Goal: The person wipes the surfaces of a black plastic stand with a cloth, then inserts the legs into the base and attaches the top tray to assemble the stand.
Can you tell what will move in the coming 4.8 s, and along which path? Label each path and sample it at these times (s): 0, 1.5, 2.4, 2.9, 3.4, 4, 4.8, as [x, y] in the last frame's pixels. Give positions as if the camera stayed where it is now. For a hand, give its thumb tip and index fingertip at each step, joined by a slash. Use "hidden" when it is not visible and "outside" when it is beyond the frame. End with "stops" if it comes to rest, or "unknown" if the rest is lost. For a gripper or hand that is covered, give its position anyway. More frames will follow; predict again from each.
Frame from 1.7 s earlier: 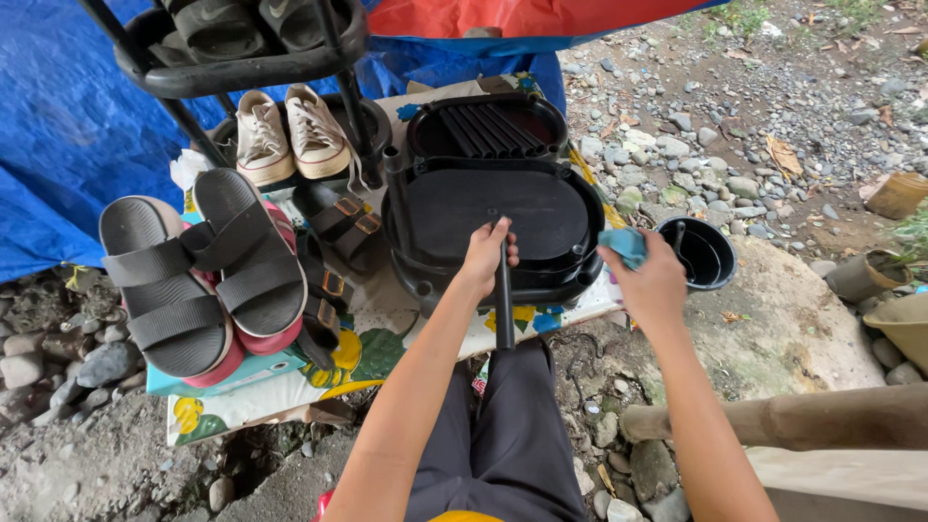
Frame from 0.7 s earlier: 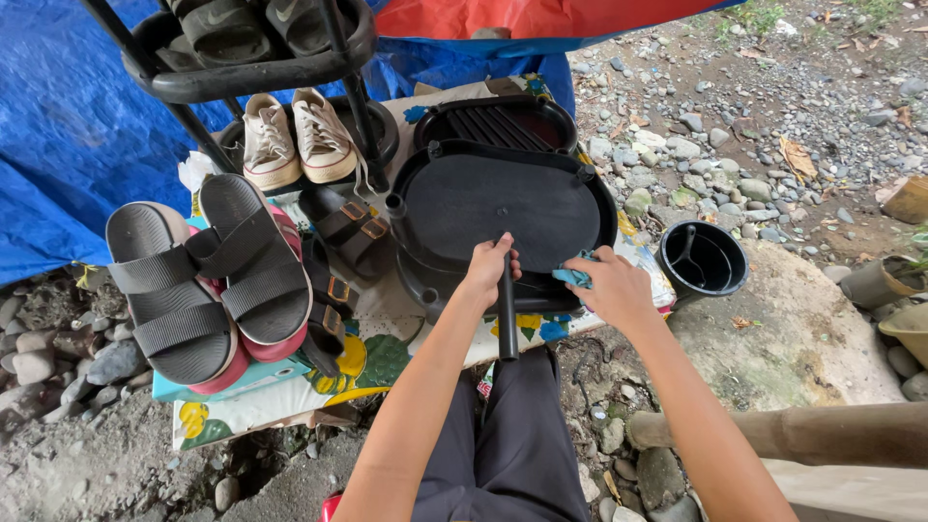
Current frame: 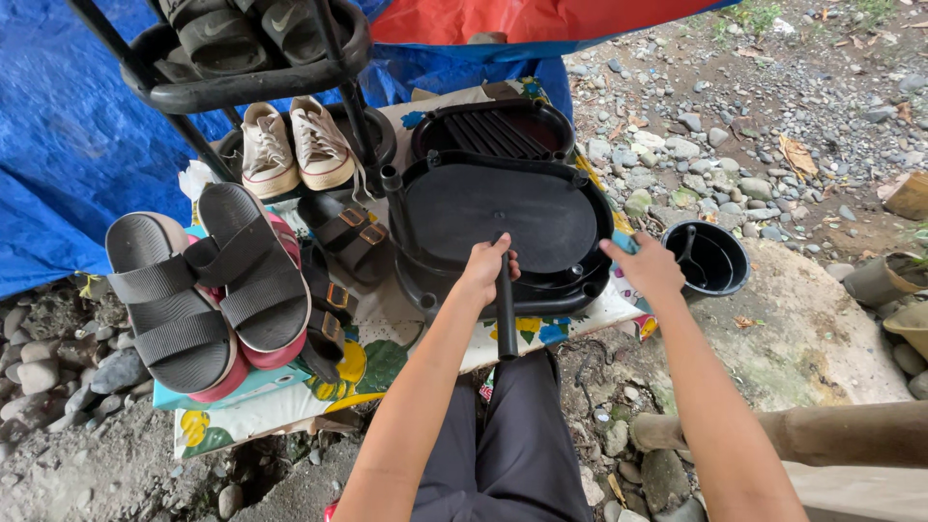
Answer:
black plastic leg tube: [505, 296] [484, 213] [557, 212] [573, 204] [609, 231] [607, 246] [605, 253]
left hand: [508, 232]/[511, 245] [540, 235]/[538, 237] [515, 216]/[508, 201] [575, 178]/[570, 156] [629, 221]/[631, 187] [617, 246]/[624, 211] [617, 268]/[613, 234]
right hand: [606, 244]/[633, 242] [606, 255]/[620, 247] [607, 255]/[621, 248] [605, 254]/[622, 244] [603, 253]/[621, 244] stops

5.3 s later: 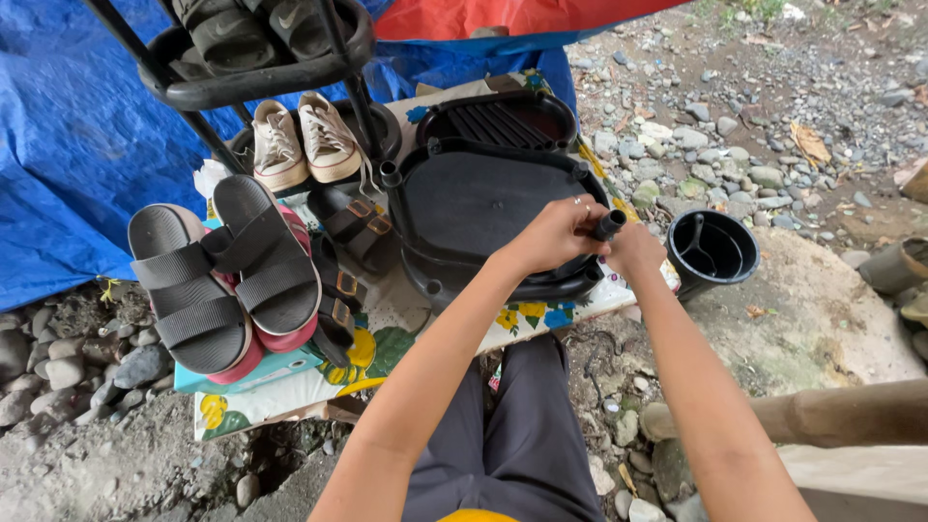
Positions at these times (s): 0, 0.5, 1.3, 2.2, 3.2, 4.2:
teal patterned cloth: hidden [617, 231] [584, 144] [591, 137] [484, 223] [486, 229]
black oval plastic tray: [490, 206] [502, 225] [506, 218] stops
black plastic leg tube: [597, 239] [604, 216] stops
black plastic leg tube: hidden hidden [463, 141] [498, 120] [484, 223] [474, 273]
left hand: [608, 251]/[610, 224] [510, 160]/[508, 160] [489, 164]/[474, 153] [510, 158]/[502, 151] [469, 259]/[480, 274] [463, 303]/[477, 319]
right hand: [603, 248]/[617, 240] [602, 236]/[612, 222] [571, 136]/[580, 134] [606, 103]/[595, 113] [478, 207]/[478, 211] [495, 197]/[484, 201]

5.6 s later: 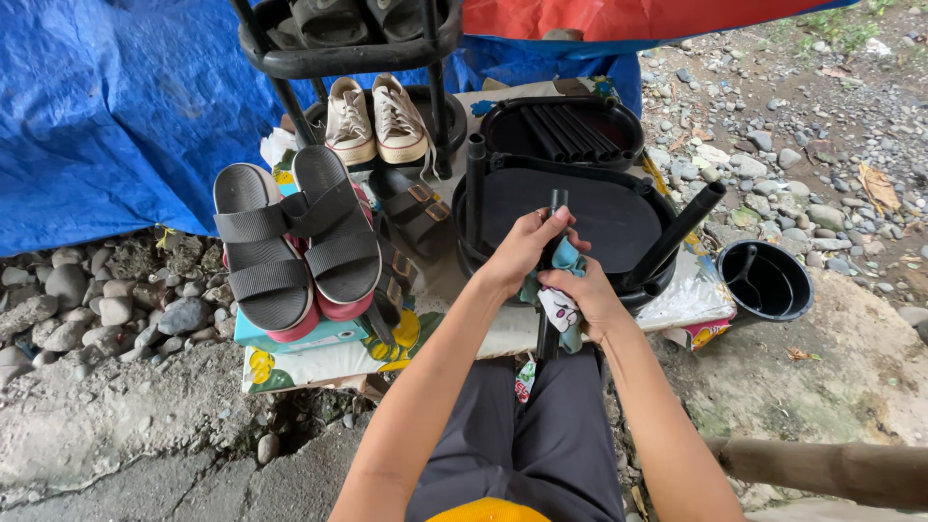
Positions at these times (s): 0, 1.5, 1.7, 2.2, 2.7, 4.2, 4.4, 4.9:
teal patterned cloth: [563, 290] [542, 323] [542, 333] [619, 326] [704, 259] [711, 289] stops
black plastic leg tube: [676, 232] [676, 232] [676, 232] [676, 232] [676, 232] [663, 223] [621, 235] [536, 254]
black plastic leg tube: [552, 276] [539, 245] [539, 249] [535, 266] [563, 288] [690, 248] [639, 255] [664, 206]
left hand: [562, 208]/[569, 226] [544, 178]/[554, 196] [547, 181]/[556, 199] [542, 195]/[557, 214] [581, 227]/[585, 241] [502, 246]/[461, 220] [529, 244]/[500, 229] [497, 251]/[480, 214]
right hand: [543, 273]/[544, 267] [523, 311]/[535, 306] [524, 316]/[528, 316] [604, 323]/[605, 313] [673, 276]/[707, 252] [634, 259]/[661, 263] [588, 273]/[617, 271] [642, 236]/[657, 234]

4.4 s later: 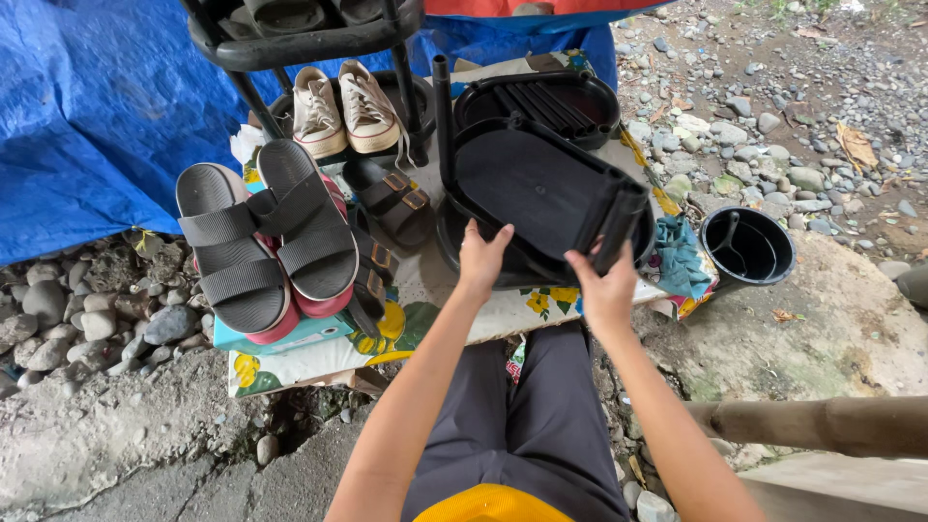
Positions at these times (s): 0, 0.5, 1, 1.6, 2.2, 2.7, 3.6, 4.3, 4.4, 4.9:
black oval plastic tray: [539, 190] [537, 206] [533, 208] [532, 206] [534, 210] [536, 207] [544, 203] stops
black plastic leg tube: [596, 213] [515, 238] [467, 226] [449, 207] [431, 140] [445, 118] [462, 100] stops
black plastic leg tube: [616, 232] [641, 181] [620, 195] [621, 222] [648, 224] [655, 230] [660, 223] [488, 175] [475, 178] [448, 190]
left hand: [508, 229]/[480, 216] [478, 239]/[459, 202] [447, 249]/[437, 232] [468, 283]/[440, 247] [434, 240]/[407, 223] [434, 239]/[417, 211] [441, 220]/[421, 187] [449, 232]/[434, 205] [448, 233]/[434, 207] [449, 229]/[424, 199]
right hand: [568, 254]/[596, 250] [620, 213]/[635, 210] [606, 227]/[617, 224] [599, 237]/[609, 211] [621, 234]/[630, 224] [634, 236]/[640, 231] [642, 224]/[660, 210] [481, 188]/[494, 167] [469, 189]/[481, 166] [446, 212]/[453, 198]

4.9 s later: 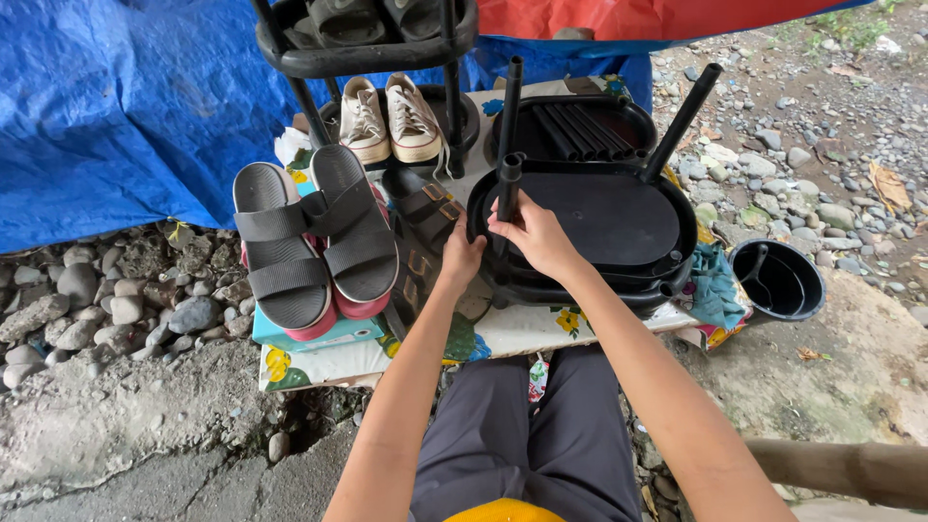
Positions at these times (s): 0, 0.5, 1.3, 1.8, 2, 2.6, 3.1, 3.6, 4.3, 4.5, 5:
teal patterned cloth: [713, 284] [713, 284] [713, 284] [713, 284] [717, 272] [720, 250] [675, 236] [633, 177] [640, 165] [644, 169] [646, 185]
black plastic leg tube: [554, 132] [554, 132] [554, 132] [554, 132] [554, 132] [554, 132] [554, 132] [554, 132] [544, 140] [547, 141] [593, 142]
left hand: [485, 239]/[461, 207] [484, 240]/[462, 207] [535, 284]/[540, 265] [632, 269]/[634, 232] [629, 270]/[633, 235] [674, 260]/[666, 230] [634, 217]/[622, 231] [575, 168]/[565, 155] [561, 172]/[559, 164] [558, 167]/[556, 166] [578, 165]/[574, 160]
right hand: [492, 223]/[499, 210] [488, 229]/[506, 212] [583, 240]/[588, 210] [726, 288]/[748, 265] [680, 301]/[716, 268] [691, 255]/[688, 252] [621, 243]/[647, 217] [614, 185]/[632, 172] [619, 195]/[623, 188] [622, 199]/[627, 191] [623, 209]/[629, 200]

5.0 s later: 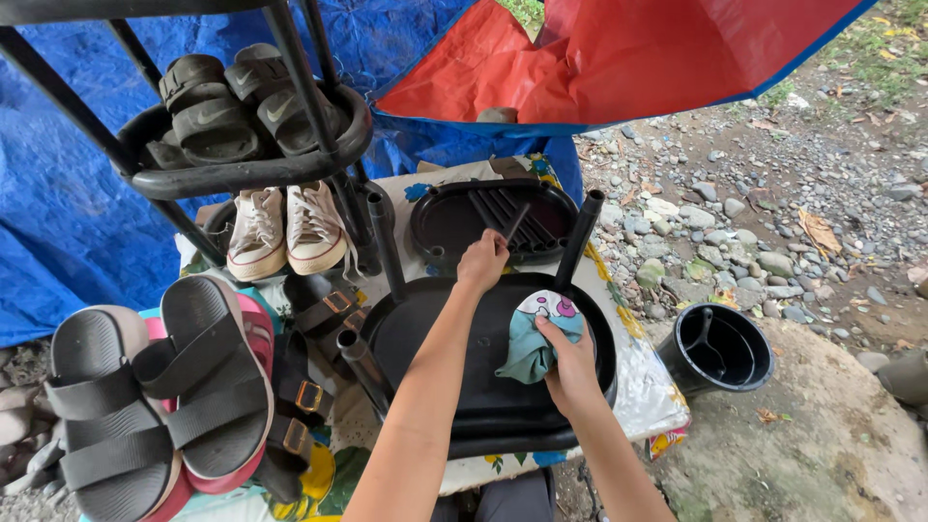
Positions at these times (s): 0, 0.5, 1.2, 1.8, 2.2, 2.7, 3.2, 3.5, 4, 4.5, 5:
teal patterned cloth: [538, 334] [534, 346] [509, 371] [473, 383] [436, 366] [452, 341] [465, 327] [457, 350] [423, 424] [437, 464] [428, 474]
black plastic leg tube: [512, 229] [492, 222] [523, 311] [487, 345] [451, 335] [441, 374] [439, 381] [436, 371] [422, 377] [425, 381] [429, 388]
left hand: [503, 249]/[499, 243] [479, 252]/[470, 240] [490, 344]/[500, 317] [473, 374]/[490, 374] [450, 361]/[447, 346] [454, 378]/[442, 383] [449, 382]/[448, 405] [441, 365]/[462, 398] [430, 294]/[445, 286] [443, 273]/[465, 289] [447, 267]/[464, 289]
right hand: [541, 320]/[549, 304] [535, 325]/[548, 306] [516, 325]/[526, 307] [488, 324]/[486, 317] [444, 308]/[455, 300] [464, 274]/[468, 271] [489, 257]/[487, 262] [503, 273]/[474, 282] [433, 359]/[437, 341] [442, 401]/[449, 371] [435, 418]/[437, 399]

